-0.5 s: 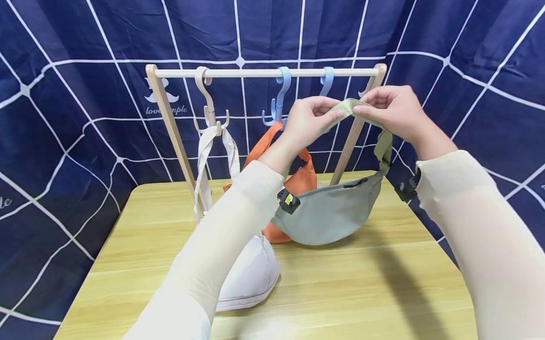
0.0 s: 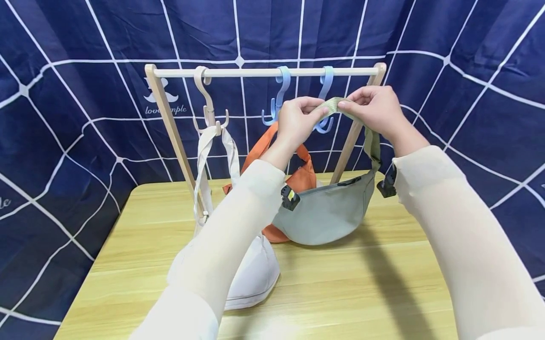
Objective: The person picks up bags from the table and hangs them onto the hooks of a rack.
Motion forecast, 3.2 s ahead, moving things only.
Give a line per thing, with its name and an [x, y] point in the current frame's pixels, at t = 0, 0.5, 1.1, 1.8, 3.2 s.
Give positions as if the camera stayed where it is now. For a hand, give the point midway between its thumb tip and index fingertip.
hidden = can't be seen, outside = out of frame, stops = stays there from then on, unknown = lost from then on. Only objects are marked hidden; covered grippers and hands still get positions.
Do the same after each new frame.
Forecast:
gray-green waist bag: [326, 212] [322, 217] [321, 222] [320, 222] [314, 221]
left hand: [336, 103] [332, 108] [329, 118] [327, 126] [307, 139]
right hand: [352, 104] [348, 108] [347, 120] [347, 127] [358, 141]

